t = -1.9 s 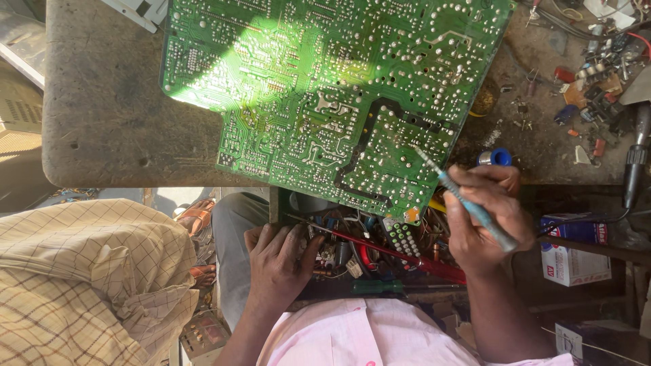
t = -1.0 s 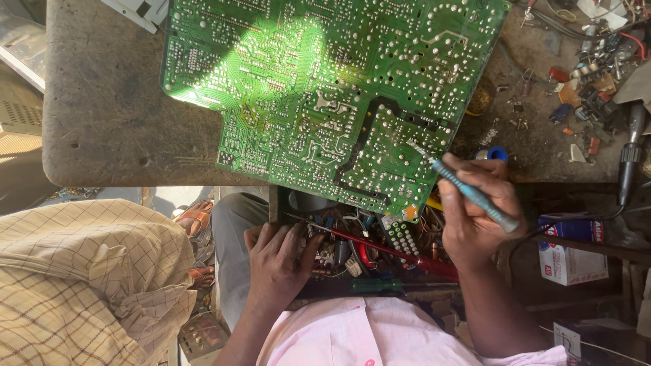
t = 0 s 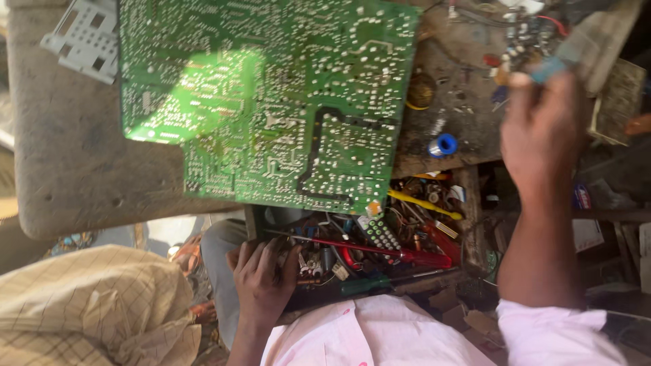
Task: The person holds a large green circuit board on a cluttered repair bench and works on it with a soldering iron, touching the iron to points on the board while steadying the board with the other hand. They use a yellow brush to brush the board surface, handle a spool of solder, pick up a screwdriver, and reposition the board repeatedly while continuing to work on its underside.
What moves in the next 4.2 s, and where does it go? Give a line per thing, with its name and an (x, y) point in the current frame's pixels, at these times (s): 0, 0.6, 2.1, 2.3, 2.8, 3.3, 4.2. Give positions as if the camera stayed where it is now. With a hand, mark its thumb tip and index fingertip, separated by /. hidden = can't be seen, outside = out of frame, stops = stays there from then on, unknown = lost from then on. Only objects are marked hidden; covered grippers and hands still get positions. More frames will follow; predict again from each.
large green circuit board: (273, 97) (282, 100) (258, 95) stops
small blue screwdriver: (544, 69) (466, 48) stops
yellow toothbrush: (419, 202) (419, 202) (410, 217) (427, 233) (415, 261) (280, 229) (176, 220)
left hand: (296, 247)/(285, 238) (236, 206)/(173, 188) (366, 276)/(339, 242) (382, 272)/(390, 225) (382, 292)/(390, 264) (284, 260)/(283, 231) (199, 238)/(189, 218)
right hand: (517, 83)/(534, 84) (389, 167)/(397, 137) (434, 223)/(424, 209) (410, 262)/(400, 247) (436, 244)/(442, 230) (567, 161)/(590, 151) (612, 199)/(609, 203)

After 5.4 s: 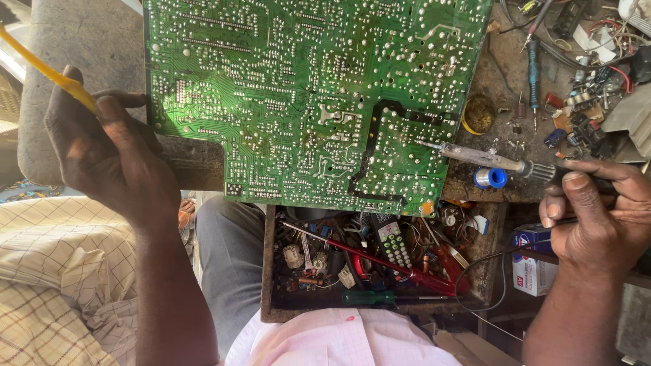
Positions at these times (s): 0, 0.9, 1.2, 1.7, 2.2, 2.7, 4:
yellow toothbrush: (63, 81) (95, 103) (341, 170) (399, 152) (424, 234) (430, 215) (372, 160)
soldering iron: (529, 169) (518, 171) (510, 173) (497, 174) (603, 188) (538, 182) (514, 174)
left hand: (104, 107)/(80, 77) (136, 140)/(101, 111) (341, 215)/(335, 173) (370, 215)/(389, 153) (387, 243)/(418, 205) (403, 242)/(424, 223) (371, 198)/(366, 145)
right hand: (575, 176)/(574, 176) (550, 177)/(558, 168) (540, 178)/(543, 174) (522, 184)/(527, 181) (625, 212)/(604, 219) (581, 206)/(571, 206) (547, 180)/(552, 175)

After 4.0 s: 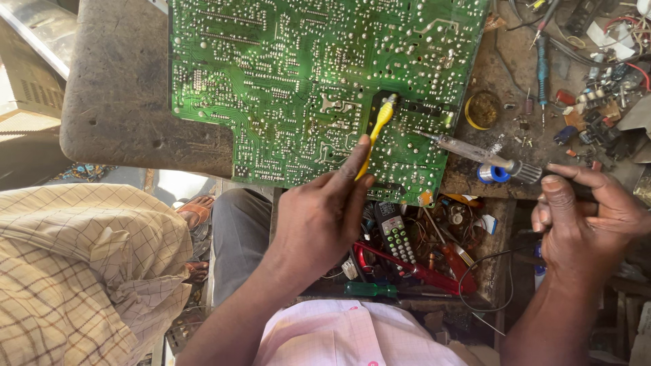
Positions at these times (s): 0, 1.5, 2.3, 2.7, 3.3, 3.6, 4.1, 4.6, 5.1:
yellow toothbrush: (369, 147) (426, 222) (253, 142) (341, 155) (407, 157) (434, 198) (294, 139) (193, 141) (200, 140)
soldering iron: (519, 170) (539, 179) (515, 181) (513, 177) (527, 176) (592, 188) (515, 187) (508, 192) (513, 195)
left hand: (368, 185)/(363, 133) (389, 229)/(407, 205) (257, 176)/(241, 136) (345, 196)/(338, 148) (379, 216)/(392, 151) (402, 227)/(419, 222) (296, 171)/(287, 132) (210, 164)/(179, 132) (215, 160)/(186, 130)
right hand: (551, 176)/(557, 171) (584, 202)/(575, 206) (553, 192)/(545, 197) (543, 187)/(549, 184) (572, 200)/(571, 196) (629, 221)/(613, 221) (553, 202)/(544, 204) (541, 207)/(535, 210) (548, 212)/(540, 215)

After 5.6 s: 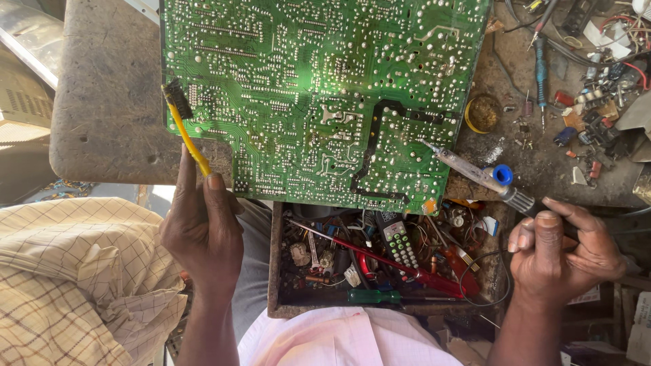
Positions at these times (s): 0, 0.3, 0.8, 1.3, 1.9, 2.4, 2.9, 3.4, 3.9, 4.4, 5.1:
yellow toothbrush: (197, 156) (235, 159) (409, 148) (408, 154) (305, 168) (253, 164) (282, 168) (404, 155) (417, 185) (421, 247) (241, 165)
soldering iron: (513, 195) (517, 189) (506, 190) (615, 212) (515, 200) (510, 201) (506, 201) (500, 198) (537, 207) (528, 205) (497, 206)
left hand: (216, 178)/(183, 147) (252, 186)/(226, 155) (383, 212)/(395, 148) (383, 217)/(393, 169) (306, 206)/(305, 166) (257, 191)/(243, 154) (290, 198)/(280, 159) (387, 213)/(389, 157) (383, 232)/(403, 183) (397, 269)/(416, 239) (246, 194)/(230, 156)
right hand: (546, 211)/(542, 212) (549, 199)/(554, 197) (534, 201)/(541, 197) (642, 238)/(616, 239) (551, 215)/(543, 218) (544, 217)/(536, 220) (536, 214)/(540, 212) (524, 210)/(531, 205) (578, 235)/(572, 228) (569, 228)/(557, 229) (530, 229)/(526, 228)

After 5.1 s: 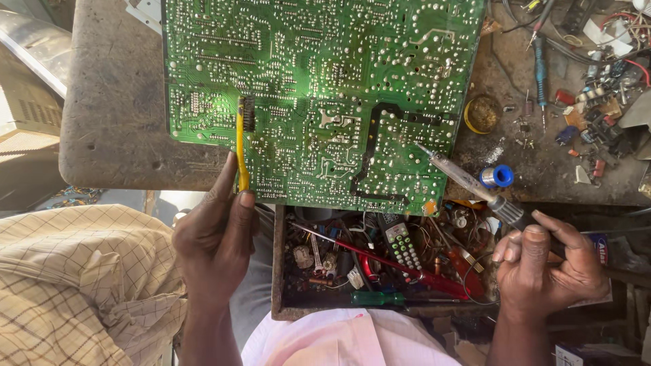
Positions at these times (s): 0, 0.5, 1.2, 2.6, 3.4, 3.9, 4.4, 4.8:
yellow toothbrush: (242, 168) (274, 173) (401, 154) (189, 164) (119, 117) (128, 114) (130, 119) (379, 164)
soldering iron: (499, 205) (506, 198) (496, 193) (507, 205) (543, 168) (544, 79) (532, 72) (533, 90)
left hand: (247, 197)/(230, 159) (280, 200)/(271, 164) (378, 218)/(382, 160) (211, 183)/(170, 148) (157, 133)/(101, 113) (166, 133)/(106, 122) (166, 133)/(114, 120) (381, 211)/(369, 161)
right hand: (533, 227)/(528, 227) (535, 208)/(540, 206) (518, 201)/(527, 198) (541, 222)/(535, 225) (583, 180)/(589, 170) (566, 68)/(548, 58) (561, 45)/(545, 39) (573, 78)/(551, 68)

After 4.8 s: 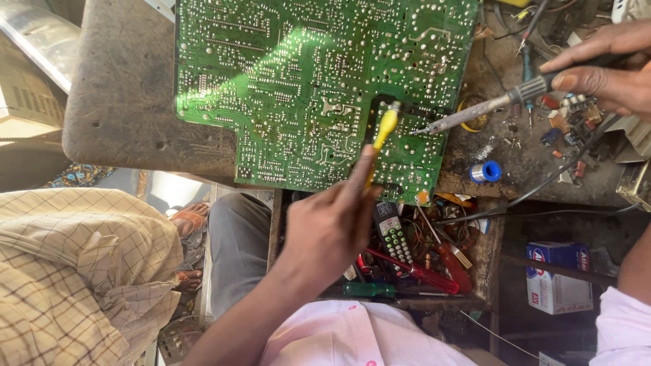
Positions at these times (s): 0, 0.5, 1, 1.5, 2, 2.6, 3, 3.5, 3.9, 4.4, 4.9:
yellow toothbrush: (375, 150) (399, 149) (414, 183) (213, 145) (213, 148) (351, 156) (400, 146) (407, 166) (364, 179) (314, 169) (354, 163)
soldering iron: (522, 93) (516, 122) (607, 149) (513, 186) (504, 191) (502, 188) (495, 188) (582, 199) (502, 194) (498, 197) (495, 194)
left hand: (375, 196)/(366, 147) (379, 208)/(386, 143) (379, 236)/(377, 243) (224, 162)/(205, 130) (224, 167)/(199, 134) (353, 198)/(344, 149) (385, 208)/(387, 146) (374, 215)/(397, 161) (352, 215)/(365, 205) (315, 195)/(310, 151) (353, 199)/(351, 151)
right hand: (559, 81)/(539, 72) (553, 117)/(547, 104) (638, 183)/(628, 177) (553, 200)/(549, 195) (534, 204)/(533, 195) (523, 198)/(535, 186) (513, 199)/(525, 185) (616, 234)/(606, 229) (534, 211)/(528, 208) (526, 211)/(520, 210) (512, 201)/(523, 193)

